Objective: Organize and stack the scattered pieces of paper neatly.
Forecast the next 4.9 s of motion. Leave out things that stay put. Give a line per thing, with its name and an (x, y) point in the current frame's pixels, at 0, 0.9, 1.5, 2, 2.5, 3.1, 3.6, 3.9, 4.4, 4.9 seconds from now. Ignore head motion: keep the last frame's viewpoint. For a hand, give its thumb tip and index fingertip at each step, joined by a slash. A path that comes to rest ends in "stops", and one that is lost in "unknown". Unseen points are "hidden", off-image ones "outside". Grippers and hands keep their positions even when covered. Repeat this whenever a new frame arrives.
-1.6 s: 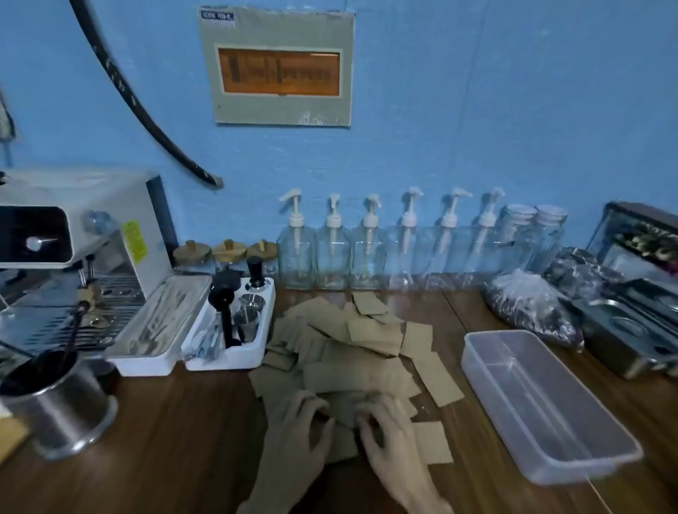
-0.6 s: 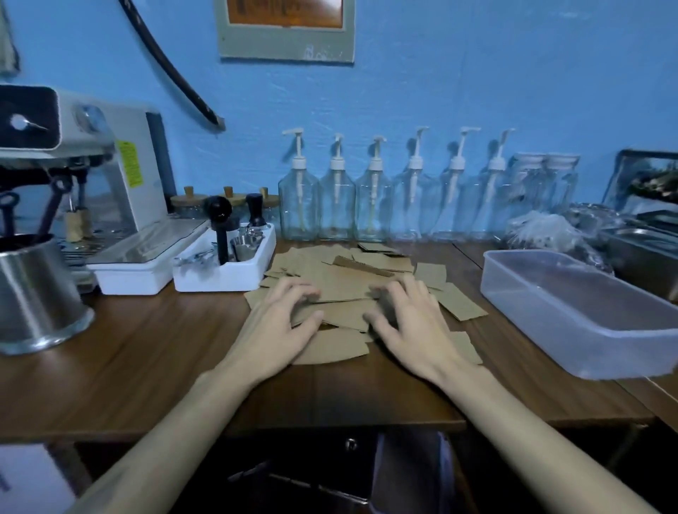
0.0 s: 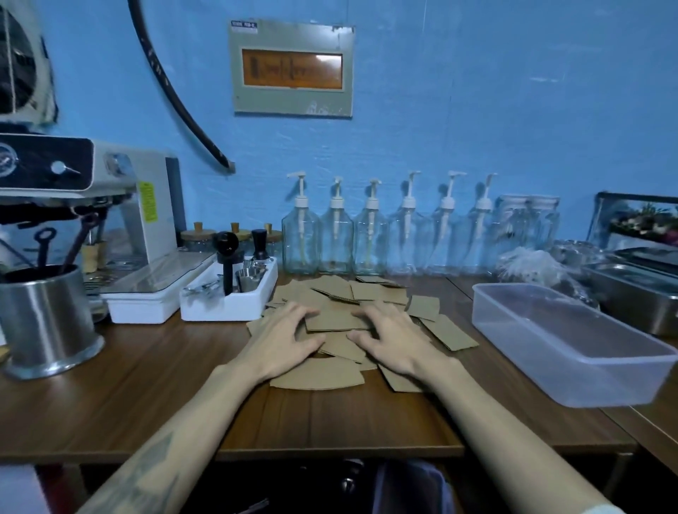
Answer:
brown paper cup sleeve: (337, 319) (332, 318) (310, 308) (309, 307) (309, 305) (317, 315) (304, 307) (304, 309) (310, 314) (316, 315)
brown paper cup sleeve: hidden (371, 292) (371, 292) (368, 296) (368, 277) (323, 312) hidden hidden hidden hidden
brown paper cup sleeve: hidden hidden (363, 316) (363, 316) (363, 316) (363, 316) (363, 316) (363, 313) (374, 300) (375, 303)
left hand: (326, 332)/(321, 308) (311, 316)/(312, 304) (291, 308)/(296, 294) (292, 308)/(296, 289) (292, 313)/(296, 289) (301, 311)/(308, 293) (288, 306)/(292, 288) (286, 304)/(290, 287) (294, 318)/(297, 295) (302, 321)/(300, 298)
right hand: (350, 331)/(355, 311) (363, 315)/(361, 303) (380, 308)/(377, 296) (392, 300)/(380, 301) (409, 279)/(395, 276) (356, 306)/(347, 292) (363, 316)/(374, 304) (358, 322)/(375, 297) (389, 309)/(387, 280) (373, 293)/(375, 267)

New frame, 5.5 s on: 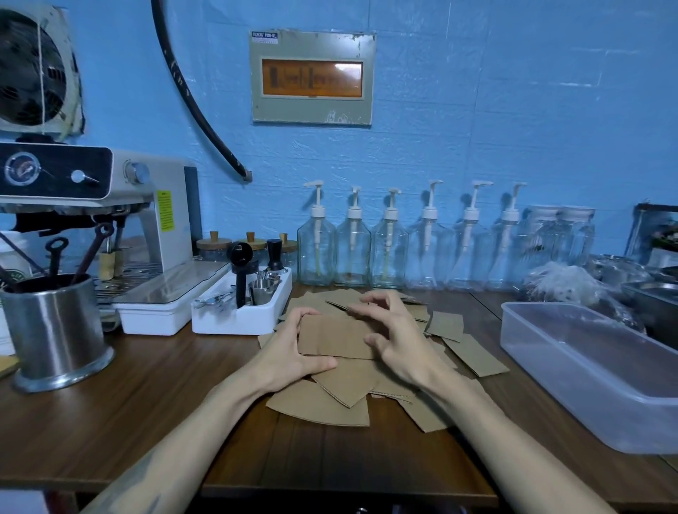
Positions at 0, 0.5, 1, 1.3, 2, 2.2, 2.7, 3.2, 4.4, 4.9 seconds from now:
brown paper cup sleeve: (331, 336) (332, 336) (331, 334) (331, 334) (330, 333) (331, 333) (322, 334) (317, 334) (331, 335) (330, 329)
brown paper cup sleeve: hidden hidden (388, 341) (393, 342) (397, 326) (406, 324) (368, 315) (358, 329) hidden hidden
left hand: (337, 360)/(321, 316) (323, 336)/(325, 318) (314, 333)/(315, 314) (316, 338)/(321, 316) (317, 338)/(319, 316) (316, 338)/(319, 316) (322, 340)/(324, 317) (322, 337)/(324, 316) (317, 343)/(325, 316) (311, 335)/(319, 310)
right hand: (369, 336)/(347, 303) (356, 339)/(347, 309) (393, 329)/(396, 316) (398, 329)/(407, 336) (409, 320)/(405, 309) (420, 310)/(417, 311) (376, 326)/(390, 271) (381, 316)/(392, 330) (347, 348)/(361, 346) (348, 392)/(345, 354)

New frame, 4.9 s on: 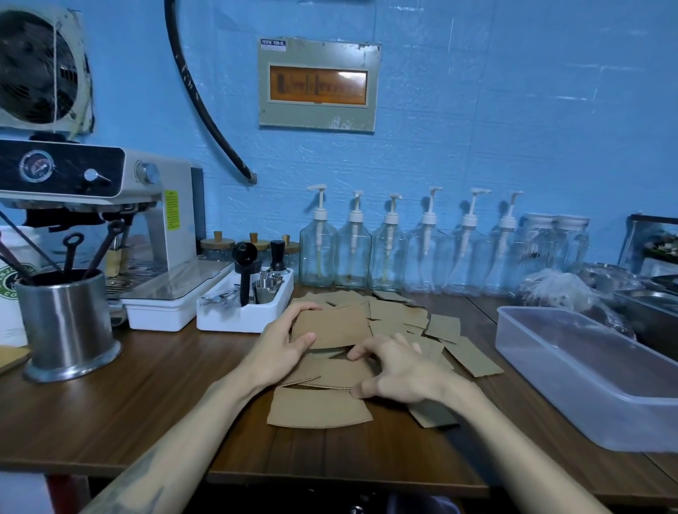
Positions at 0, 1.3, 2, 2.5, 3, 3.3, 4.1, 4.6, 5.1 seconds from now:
brown paper cup sleeve: (341, 373) (346, 335) hidden hidden hidden hidden hidden hidden hidden
brown paper cup sleeve: (391, 375) (391, 375) (391, 375) (358, 374) (364, 363) (357, 343) hidden hidden hidden
right hand: (349, 388)/(346, 352) (355, 347)/(340, 301) (362, 338)/(369, 318) (353, 386)/(356, 356) (361, 387)/(358, 335) (368, 337)/(364, 323) (349, 341)/(354, 291) (366, 328)/(367, 294) (376, 352)/(396, 326)

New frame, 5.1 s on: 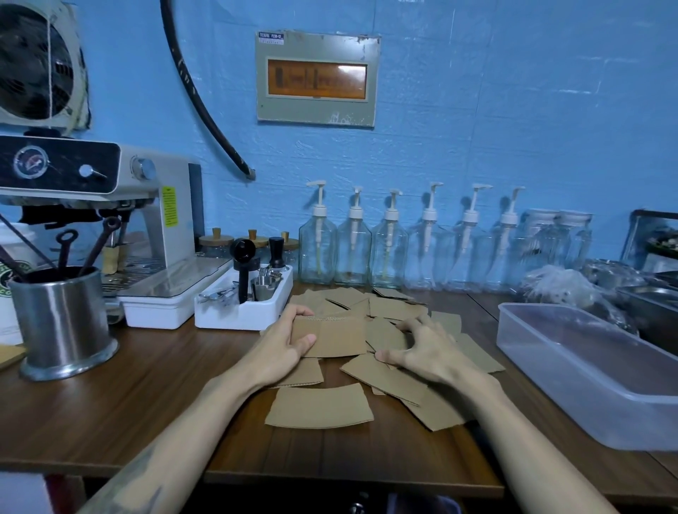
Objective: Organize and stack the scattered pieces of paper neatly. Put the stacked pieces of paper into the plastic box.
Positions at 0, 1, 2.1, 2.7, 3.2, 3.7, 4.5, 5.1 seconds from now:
brown paper cup sleeve: (329, 336) (325, 339) (318, 336) (331, 338) (328, 339) (325, 340) (551, 299) (597, 326)
brown paper cup sleeve: (388, 337) (339, 329) (344, 331) (334, 338) hidden hidden hidden hidden
left hand: (315, 332)/(314, 314) (333, 359)/(316, 309) (330, 353)/(319, 316) (322, 349)/(320, 313) (325, 341)/(327, 312) (325, 342)/(322, 315) (497, 347)/(494, 319) (553, 339)/(543, 357)
right hand: (376, 349)/(396, 323) (358, 325)/(349, 313) (374, 317)/(374, 320) (356, 332)/(363, 290) (352, 335)/(343, 308) (335, 335)/(332, 311) (560, 303)/(557, 288) (609, 330)/(611, 312)

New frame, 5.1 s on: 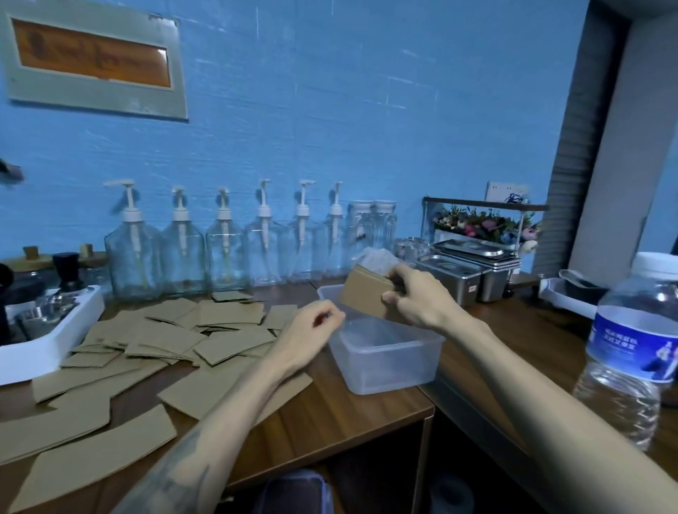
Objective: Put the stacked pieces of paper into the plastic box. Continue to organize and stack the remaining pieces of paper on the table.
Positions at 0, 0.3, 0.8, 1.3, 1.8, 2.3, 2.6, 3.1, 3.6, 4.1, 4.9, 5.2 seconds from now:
brown paper cup sleeve: (372, 295) (359, 310) (355, 313) (356, 313) (356, 312) (343, 318) stops
brown paper cup sleeve: (48, 427) (48, 427) (48, 427) (48, 427) (48, 427) (48, 427) (48, 427) (48, 425) (40, 421) (105, 372) (120, 369) (119, 363)
brown paper cup sleeve: (93, 456) (93, 456) (93, 456) (93, 456) (93, 456) (93, 456) (93, 456) (93, 456) (93, 456) (93, 456) (115, 455) (110, 406)
left hand: (345, 313)/(340, 329) (324, 317)/(317, 297) (326, 312)/(327, 295) (325, 313)/(325, 295) (321, 299)/(316, 287) (244, 310)/(248, 299) (148, 345)/(154, 333) (33, 423)/(40, 401) (45, 442)/(39, 388) (78, 386)/(73, 358) (74, 512)/(100, 441) (86, 440)/(80, 393)
right hand: (385, 295)/(388, 281) (368, 308)/(367, 294) (359, 307)/(355, 296) (358, 315)/(357, 291) (361, 310)/(358, 282) (275, 287)/(272, 272) (194, 342)/(198, 323) (124, 395)/(139, 377) (95, 417)/(102, 372) (159, 358)/(164, 354) (162, 363)/(172, 351) (167, 362)/(168, 352)

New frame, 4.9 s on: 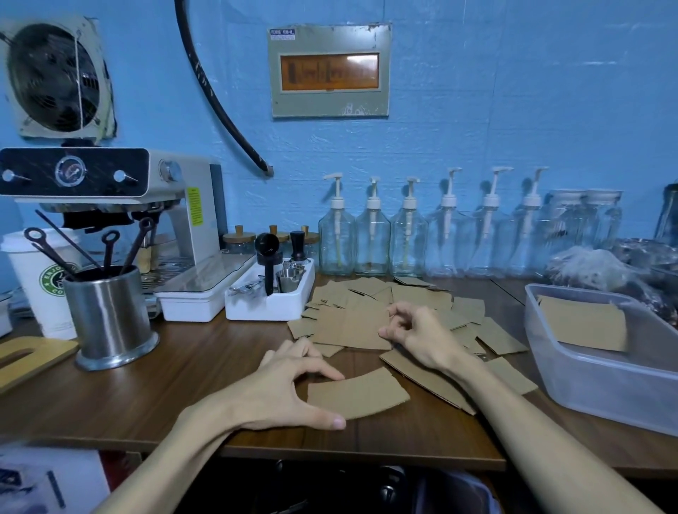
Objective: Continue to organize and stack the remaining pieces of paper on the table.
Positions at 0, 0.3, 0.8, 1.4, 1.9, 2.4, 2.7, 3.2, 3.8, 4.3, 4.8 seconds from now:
brown paper cup sleeve: (353, 327) (354, 322) (348, 332) (338, 327) (341, 327) (343, 327) (340, 327) (329, 329) (344, 327) stops
brown paper cup sleeve: (358, 395) (348, 355) (346, 333) hidden hidden hidden hidden hidden hidden hidden hidden
brown paper cup sleeve: hidden hidden hidden (421, 326) (419, 327) (420, 329) (409, 305) (380, 317) (347, 326) hidden hidden
left hand: (345, 428)/(348, 380) (338, 376)/(334, 339) (338, 330)/(335, 305) (333, 327)/(320, 311) (329, 328)/(322, 315) (329, 329)/(325, 315) (327, 329)/(326, 309) (341, 349)/(329, 313) (336, 326)/(334, 311) (335, 330)/(337, 309) (333, 333)/(331, 309)
right hand: (379, 330)/(385, 322) (383, 331)/(384, 321) (389, 333)/(377, 325) (422, 315)/(421, 297) (416, 329)/(427, 305) (406, 333)/(426, 311) (410, 297)/(409, 288) (397, 321)/(395, 315) (369, 329)/(363, 300) (380, 327)/(374, 301) (402, 396)/(418, 360)

